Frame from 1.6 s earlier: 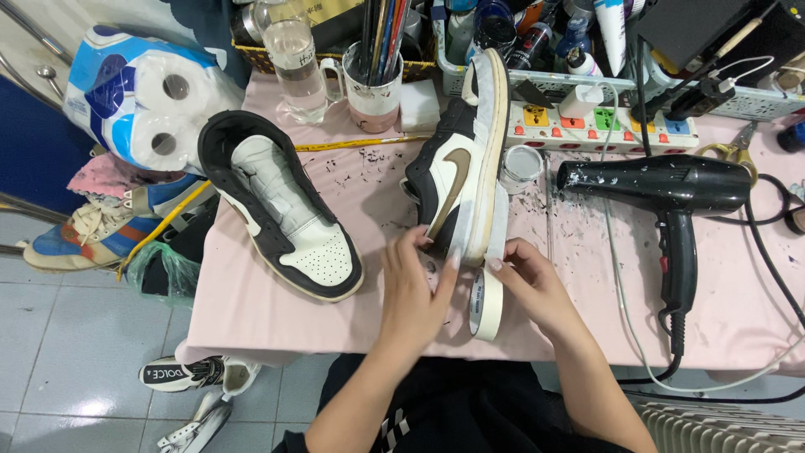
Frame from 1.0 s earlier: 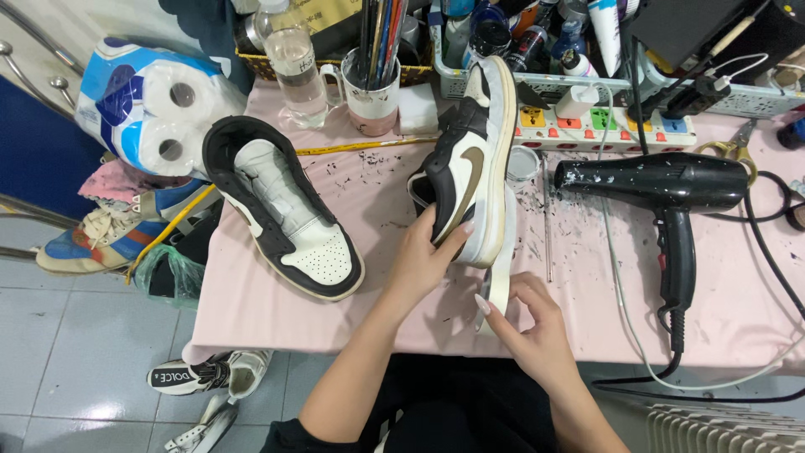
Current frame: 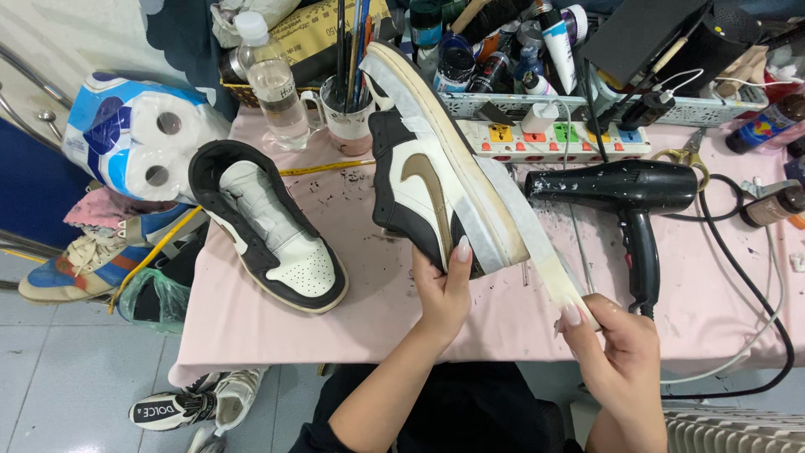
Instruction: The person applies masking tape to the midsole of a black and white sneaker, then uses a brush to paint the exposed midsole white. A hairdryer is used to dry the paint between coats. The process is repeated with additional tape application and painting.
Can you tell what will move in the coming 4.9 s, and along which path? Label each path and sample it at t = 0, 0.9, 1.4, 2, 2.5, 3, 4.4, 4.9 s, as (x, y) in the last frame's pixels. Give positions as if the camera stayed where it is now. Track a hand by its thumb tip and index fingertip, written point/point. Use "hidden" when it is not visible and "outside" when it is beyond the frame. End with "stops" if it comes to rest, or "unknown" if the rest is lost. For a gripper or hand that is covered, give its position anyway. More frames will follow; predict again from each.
black and white sneaker with brown swoosh: (435, 170) (428, 184) (414, 155) (427, 167) (450, 172) (446, 176) (451, 182) (451, 182)
roll of masking tape: (574, 306) (578, 285) (541, 262) (524, 314) (506, 339) (496, 347) (496, 362) (495, 362)
left hand: (463, 247)/(448, 220) (451, 252)/(434, 226) (451, 257)/(436, 229) (450, 302)/(431, 251) (463, 306)/(458, 271) (450, 299)/(443, 260) (454, 310)/(449, 277) (452, 314)/(448, 277)
right hand: (570, 312)/(564, 326) (571, 311)/(591, 287) (534, 236)/(523, 203) (505, 247)/(502, 244) (497, 217)/(518, 241) (496, 185)/(497, 213) (516, 232)/(517, 240) (509, 236)/(513, 242)

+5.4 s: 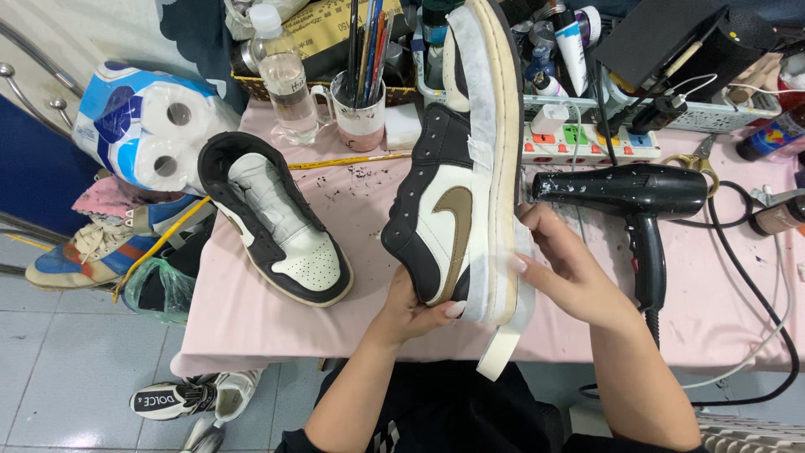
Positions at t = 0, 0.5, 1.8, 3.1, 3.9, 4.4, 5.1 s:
black and white sneaker with brown swoosh: (465, 176) (463, 174) (458, 174) (457, 180) (425, 166) (405, 174) (391, 169)
roll of masking tape: (498, 354) (499, 352) (497, 349) (495, 352) (509, 327) (533, 290) (564, 290)
left hand: (462, 307)/(456, 273) (462, 305)/(457, 271) (460, 304)/(455, 271) (457, 312)/(455, 277) (436, 274)/(429, 243) (410, 258)/(392, 221) (424, 259)/(403, 227)
right hand: (517, 262)/(520, 245) (529, 230)/(527, 241) (522, 223)/(517, 238) (508, 222)/(505, 227) (504, 310)/(546, 256) (519, 336)/(531, 322) (556, 334)/(562, 325)

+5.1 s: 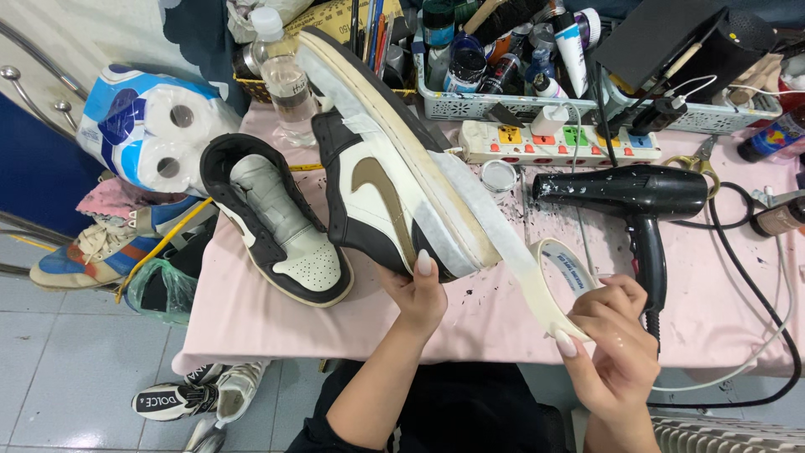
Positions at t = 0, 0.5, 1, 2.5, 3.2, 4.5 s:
black and white sneaker with brown swoosh: (390, 170) (382, 161) (399, 183) (399, 181) (409, 189) (424, 183)
roll of masking tape: (563, 289) (569, 288) (547, 269) (555, 250) (554, 235) (506, 276)
left hand: (424, 260)/(402, 228) (434, 261)/(411, 235) (407, 254)/(393, 226) (394, 252)/(378, 221) (385, 243)/(380, 209) (408, 229)/(402, 201)
right hand: (556, 333)/(562, 324) (566, 332)/(571, 324) (549, 311)/(557, 304) (549, 290)/(566, 289) (540, 269)/(569, 274) (520, 258)/(518, 231)

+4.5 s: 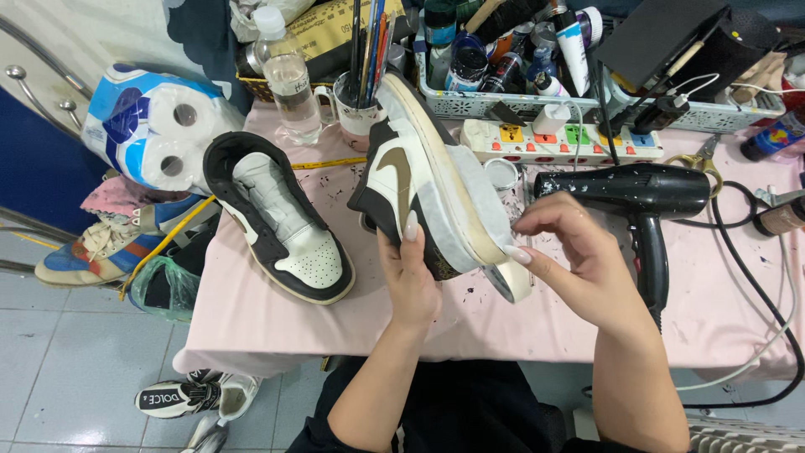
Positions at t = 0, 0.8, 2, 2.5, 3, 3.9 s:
black and white sneaker with brown swoosh: (425, 180) (424, 163) (434, 179) (438, 183) (437, 182) (429, 165)
roll of masking tape: (507, 273) (519, 299) (508, 309) (502, 303) (507, 299) (485, 293)
left hand: (409, 226)/(403, 198) (426, 225)/(421, 206) (423, 220)/(419, 194) (419, 219)/(417, 193) (414, 219)/(410, 192) (426, 238)/(421, 217)
right hand: (521, 256)/(519, 228) (533, 264)/(539, 238) (518, 274)/(525, 254) (524, 280)/(523, 266) (516, 282)/(524, 258) (549, 278)/(571, 210)

